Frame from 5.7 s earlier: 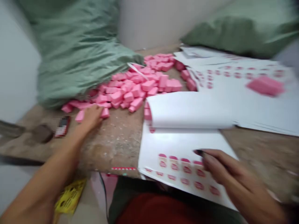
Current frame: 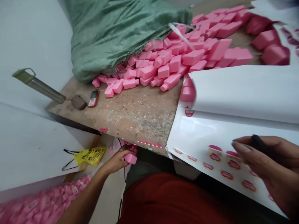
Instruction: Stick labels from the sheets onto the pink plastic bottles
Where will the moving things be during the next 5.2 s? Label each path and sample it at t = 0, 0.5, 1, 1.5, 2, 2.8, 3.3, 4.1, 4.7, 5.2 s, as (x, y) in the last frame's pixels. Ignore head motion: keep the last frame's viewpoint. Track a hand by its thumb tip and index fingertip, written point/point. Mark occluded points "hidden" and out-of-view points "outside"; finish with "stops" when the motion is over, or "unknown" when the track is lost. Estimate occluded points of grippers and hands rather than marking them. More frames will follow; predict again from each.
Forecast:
pink plastic bottle: (130, 83) (130, 83) (131, 78) (172, 96) (205, 128) (205, 127) (206, 127) (224, 136) (238, 149) (236, 149)
black pen-like tool: hidden hidden outside (268, 163) (265, 163) (265, 163) (260, 160) outside outside outside
pink and cream label sticker: (215, 154) (215, 154) (215, 154) (215, 154) (215, 154) (215, 154) (215, 154) (275, 155) (258, 157) (250, 152)
left hand: (126, 162)/(136, 155) (129, 132)/(136, 128) (137, 83)/(134, 76) (195, 95)/(178, 88) (222, 119)/(211, 115) (218, 120)/(212, 115) (221, 121)/(214, 115) (253, 129)/(232, 121) (228, 120)/(249, 126) (225, 121)/(244, 125)

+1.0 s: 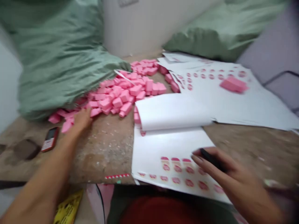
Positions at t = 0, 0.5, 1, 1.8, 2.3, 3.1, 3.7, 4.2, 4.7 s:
pink plastic bottle: (94, 112) (123, 130) (154, 147) (154, 147) (154, 147) (163, 153) (171, 162) stops
black pen-like tool: (213, 160) (189, 165) (187, 166) (188, 166) (186, 164) (209, 163) (196, 160) (192, 158) (190, 158)
pink and cream label sticker: (165, 164) (165, 164) (165, 164) (165, 164) (165, 164) (183, 161) (178, 166) (175, 163) (174, 162)
left hand: (99, 116)/(96, 110) (131, 132)/(124, 125) (157, 141)/(154, 136) (156, 141)/(155, 137) (158, 142)/(155, 137) (169, 147)/(163, 140) (157, 142)/(169, 143) (157, 143)/(168, 142) (172, 152)/(169, 143)
right hand: (194, 157)/(194, 160) (184, 162)/(177, 159) (181, 160)/(179, 163) (180, 160)/(179, 163) (178, 160)/(178, 164) (192, 159)/(190, 161) (182, 158)/(184, 146) (180, 155)/(182, 145) (179, 154)/(181, 144)

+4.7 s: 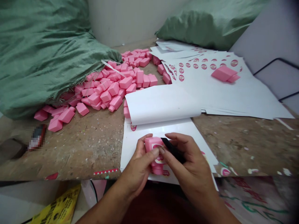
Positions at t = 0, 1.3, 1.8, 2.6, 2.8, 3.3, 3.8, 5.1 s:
pink plastic bottle: (55, 124) (55, 124) (57, 124) (142, 146) (151, 144) (150, 144) (151, 144) (146, 141)
black pen-like tool: (172, 149) hidden hidden (186, 159) (185, 158) (184, 157) (184, 157) (183, 168)
left hand: (155, 144)/(154, 136) (86, 203)/(96, 183) (59, 123)/(55, 121) (148, 136)/(149, 132) (156, 137)/(154, 132) (154, 137)/(153, 132) (154, 137)/(153, 132) (147, 134)/(150, 130)

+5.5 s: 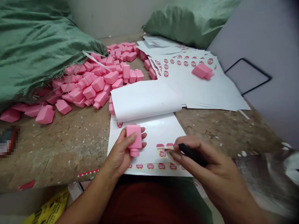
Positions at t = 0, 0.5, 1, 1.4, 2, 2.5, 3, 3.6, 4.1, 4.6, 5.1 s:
pink plastic bottle: (134, 139) (144, 149) (144, 148) (143, 147) (145, 151) (142, 158) (131, 173) (65, 198) hidden hidden hidden
pink plastic bottle: (63, 107) (63, 107) (63, 107) (63, 107) (63, 107) (63, 107) (63, 107) (63, 107) (63, 107) (59, 107) (139, 136)
black pen-like tool: (192, 154) (167, 143) (163, 143) (162, 144) (167, 140) (166, 138) (151, 157) hidden hidden (195, 147) (181, 152)
pink and cream label sticker: (167, 148) (151, 149) (148, 148) (148, 149) (145, 147) (142, 154) (131, 168) hidden hidden hidden hidden
left hand: (138, 133)/(137, 127) (132, 133)/(139, 131) (135, 135)/(138, 133) (141, 139)/(137, 133) (147, 144)/(138, 135) (133, 141)/(142, 140) (122, 155)/(129, 150) (70, 204)/(77, 182) (71, 205)/(83, 184) (68, 109)/(66, 105) (147, 129)/(144, 128)
right hand: (170, 151)/(172, 152) (153, 141)/(158, 138) (151, 142)/(156, 139) (151, 141)/(154, 139) (154, 139)/(157, 144) (152, 138)/(155, 140) (137, 160)/(140, 159) unknown

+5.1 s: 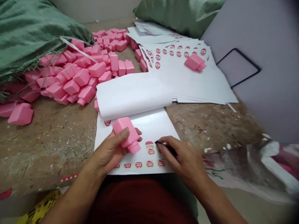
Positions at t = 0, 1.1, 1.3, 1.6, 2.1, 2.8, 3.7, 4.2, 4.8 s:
pink plastic bottle: (127, 134) (133, 129) (135, 130) (143, 141) (143, 144) (139, 142) (71, 206) hidden hidden
black pen-like tool: (168, 149) (169, 172) (195, 162) (180, 146) (161, 143) (162, 141) (152, 145) (170, 146) (192, 146)
pink and cream label sticker: (150, 148) (147, 152) (169, 149) (162, 147) (147, 146) (142, 144) hidden hidden hidden
left hand: (130, 128)/(131, 126) (135, 124)/(135, 119) (137, 126)/(135, 120) (142, 132)/(142, 126) (128, 129)/(142, 126) (139, 137)/(137, 129) outside/(76, 200) (50, 205)/(61, 188) (17, 118)/(0, 107)
right hand: (161, 144)/(157, 144) (158, 168)/(150, 150) (177, 162)/(173, 150) (164, 145)/(169, 135) (150, 141)/(155, 129) (155, 139)/(154, 136) (138, 146)/(146, 146) unknown

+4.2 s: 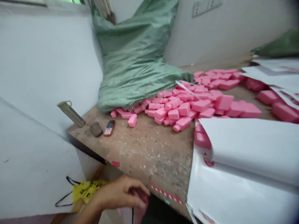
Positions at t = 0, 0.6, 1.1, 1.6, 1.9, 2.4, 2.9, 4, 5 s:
pink plastic bottle: (133, 120) (140, 122) outside outside outside outside outside outside outside
left hand: (141, 199)/(146, 192) (147, 123)/(143, 115) outside outside outside outside outside outside outside

